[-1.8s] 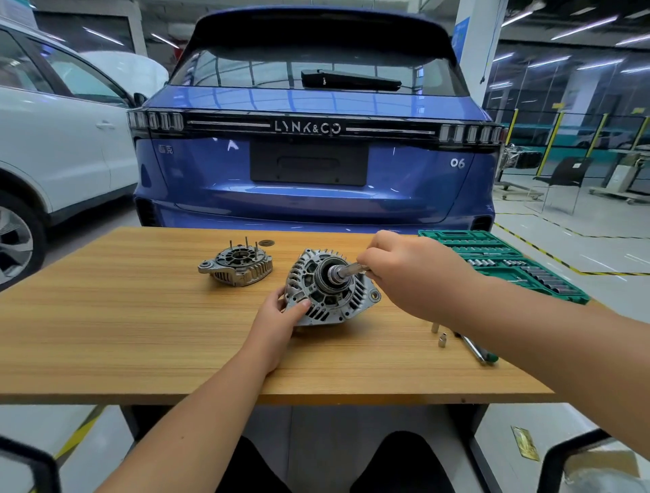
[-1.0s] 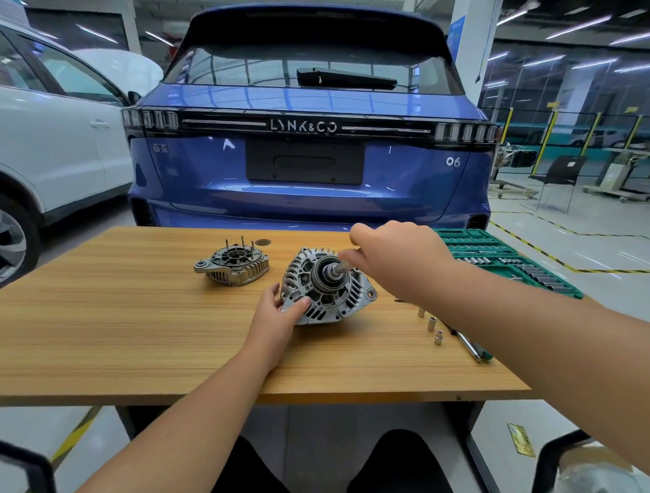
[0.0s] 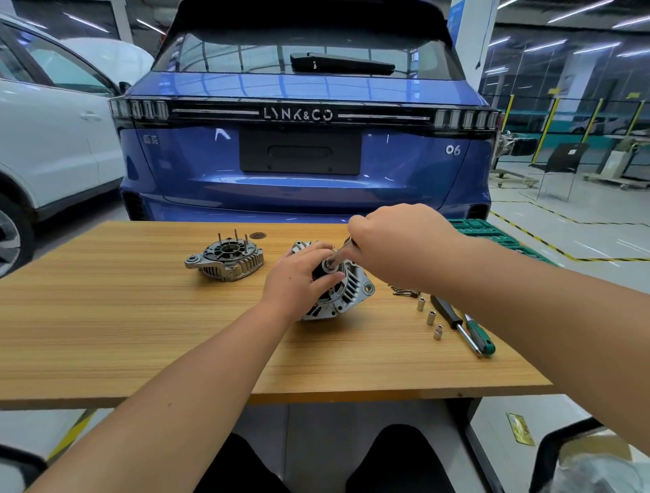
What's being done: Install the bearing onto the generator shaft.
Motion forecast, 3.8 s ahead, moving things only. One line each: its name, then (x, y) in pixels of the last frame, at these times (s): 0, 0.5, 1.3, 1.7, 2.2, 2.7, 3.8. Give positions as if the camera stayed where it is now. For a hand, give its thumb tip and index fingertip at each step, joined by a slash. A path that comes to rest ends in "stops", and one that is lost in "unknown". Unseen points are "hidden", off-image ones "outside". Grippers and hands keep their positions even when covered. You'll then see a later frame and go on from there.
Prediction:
right hand: (348, 240)/(366, 240) (348, 243)/(372, 246) (344, 255)/(347, 240) (341, 246)/(360, 238) (342, 261)/(348, 242) (348, 256)/(353, 243) (336, 242)/(385, 252)

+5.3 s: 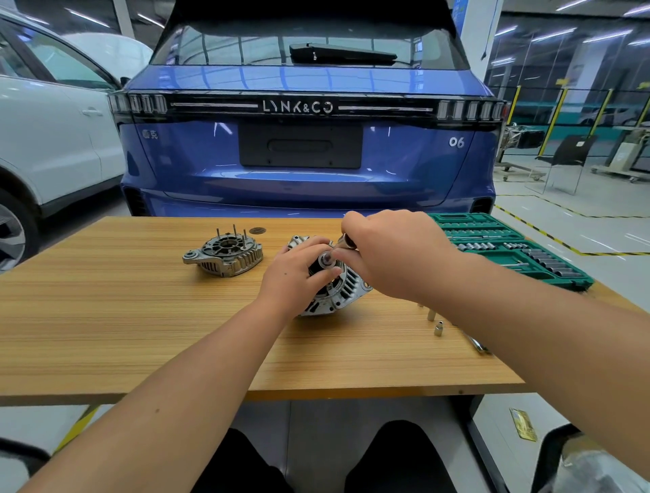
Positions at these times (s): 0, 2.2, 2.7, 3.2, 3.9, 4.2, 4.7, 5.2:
silver generator body with pulley and rotor: (326, 278) hidden hidden (315, 278) (304, 278) (309, 277) (319, 278) (318, 278)
steel socket with extension bar: (340, 248) hidden hidden (333, 249) (338, 243) (340, 237) (393, 234) (435, 256)

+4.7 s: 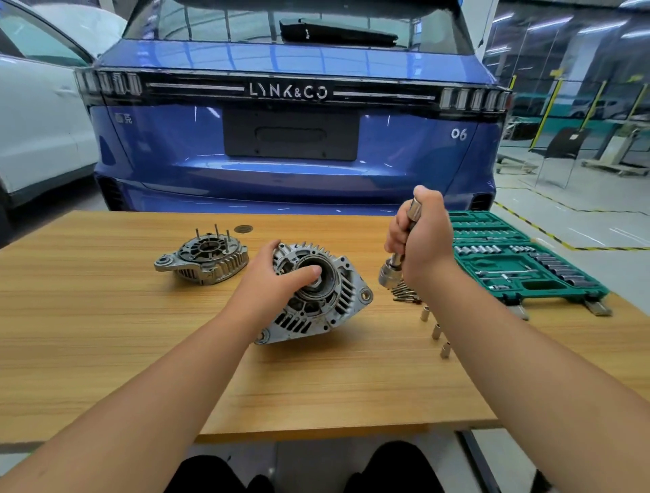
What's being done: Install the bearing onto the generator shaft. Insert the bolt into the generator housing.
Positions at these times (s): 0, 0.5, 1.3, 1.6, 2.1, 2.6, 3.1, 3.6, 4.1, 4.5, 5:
silver generator body with pulley and rotor: (312, 293) (311, 293) (311, 290) (313, 291) (311, 291) (314, 300) (318, 310) (321, 304) (317, 306) (303, 305) (300, 298)
steel socket with extension bar: (400, 245) (441, 265) (442, 272) (449, 257) stops
left hand: (315, 265)/(278, 232) (315, 273)/(283, 234) (317, 267)/(286, 233) (278, 235)/(266, 255) (292, 238)/(287, 276) (299, 251)/(294, 273) (308, 281)/(300, 273) (308, 248)/(302, 273) (302, 244)/(306, 269) (275, 250)/(290, 269) (269, 252)/(282, 267)
right hand: (412, 193)/(404, 227) (445, 211)/(442, 229) (417, 198)/(412, 209) (315, 225)/(327, 244) (308, 235)/(315, 270) (320, 248)/(323, 272) (332, 282)/(335, 274) (332, 248)/(320, 280) (325, 249)/(324, 275) (305, 243)/(317, 266) (301, 244)/(314, 260)

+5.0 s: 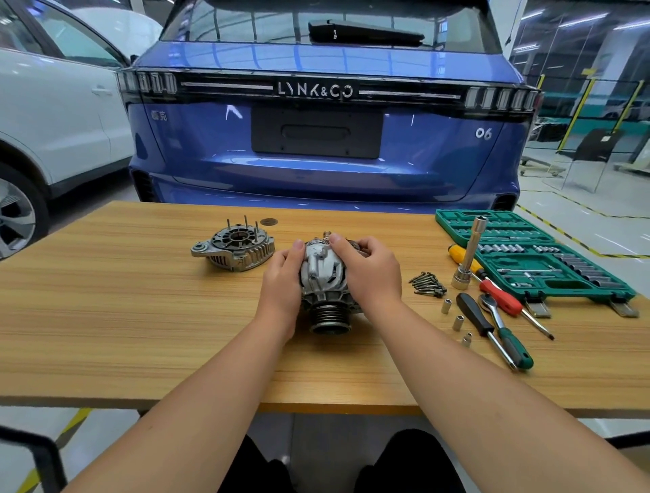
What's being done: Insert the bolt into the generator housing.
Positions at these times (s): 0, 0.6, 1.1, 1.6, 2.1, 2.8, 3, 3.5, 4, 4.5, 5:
silver generator body with pulley and rotor: (327, 284) (329, 285) (338, 290) (340, 303) (337, 284) stops
left hand: (300, 239)/(310, 255) (306, 238)/(312, 257) (316, 246)/(315, 255) (317, 265)/(317, 270) (314, 260)/(307, 240) (261, 271)/(283, 269) (276, 276)/(280, 268) (283, 280)/(277, 265) (236, 261)/(229, 265) (209, 237)/(213, 255) (213, 241)/(205, 252)
right hand: (332, 232)/(341, 249) (347, 237)/(347, 256) (361, 248)/(351, 270) (369, 265)/(362, 266) (371, 257)/(362, 253) (391, 271)/(371, 273) (390, 271)/(369, 274) (393, 273)/(370, 278) (395, 272)/(370, 274) (391, 256)/(366, 270) (385, 253)/(354, 268)

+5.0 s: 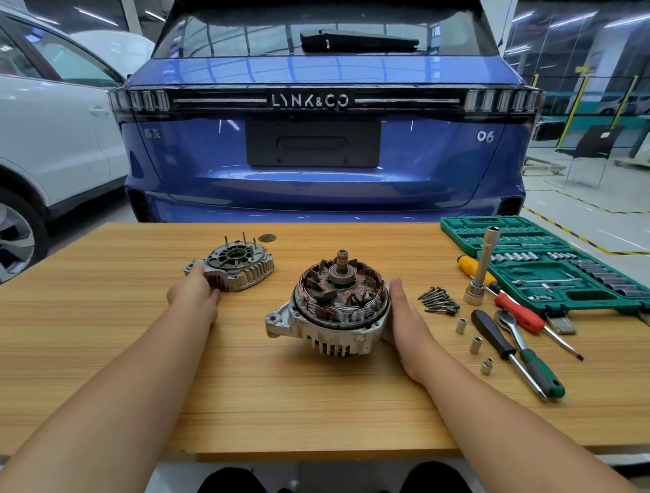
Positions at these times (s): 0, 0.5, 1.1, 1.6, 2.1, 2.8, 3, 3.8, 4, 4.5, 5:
long thin bolt: hidden hidden hidden hidden hidden (425, 292) (423, 279) (339, 308) (335, 316) (333, 321) (332, 323)
left hand: (207, 265)/(200, 277) (216, 264)/(207, 274) (258, 278)/(279, 294) (296, 310)/(294, 299) (291, 307)/(297, 301) (302, 313)/(297, 285) (306, 318)/(298, 284) (329, 337)/(294, 288) stops
right hand: (392, 276)/(359, 290) (387, 280)/(358, 292) (389, 277)/(361, 297) (439, 298)/(439, 298) (442, 307)/(444, 301) (438, 288)/(433, 283) (434, 282)/(431, 271) (345, 300)/(333, 289) (341, 304)/(329, 290) (335, 306)/(322, 292) (335, 310)/(325, 299)

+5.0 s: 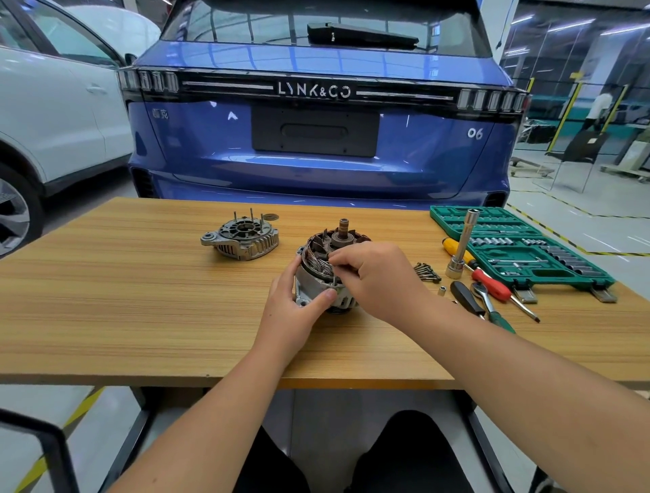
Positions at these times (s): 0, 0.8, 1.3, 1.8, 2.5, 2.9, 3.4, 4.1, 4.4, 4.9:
right hand: (338, 264)/(328, 256) (339, 263)/(331, 256) (337, 258)/(329, 251) (341, 254)/(332, 246) (334, 261)/(327, 254) (339, 262)/(332, 255) (340, 247)/(333, 240) (343, 275)/(335, 271) (343, 270)/(332, 263) (360, 265)/(344, 257)

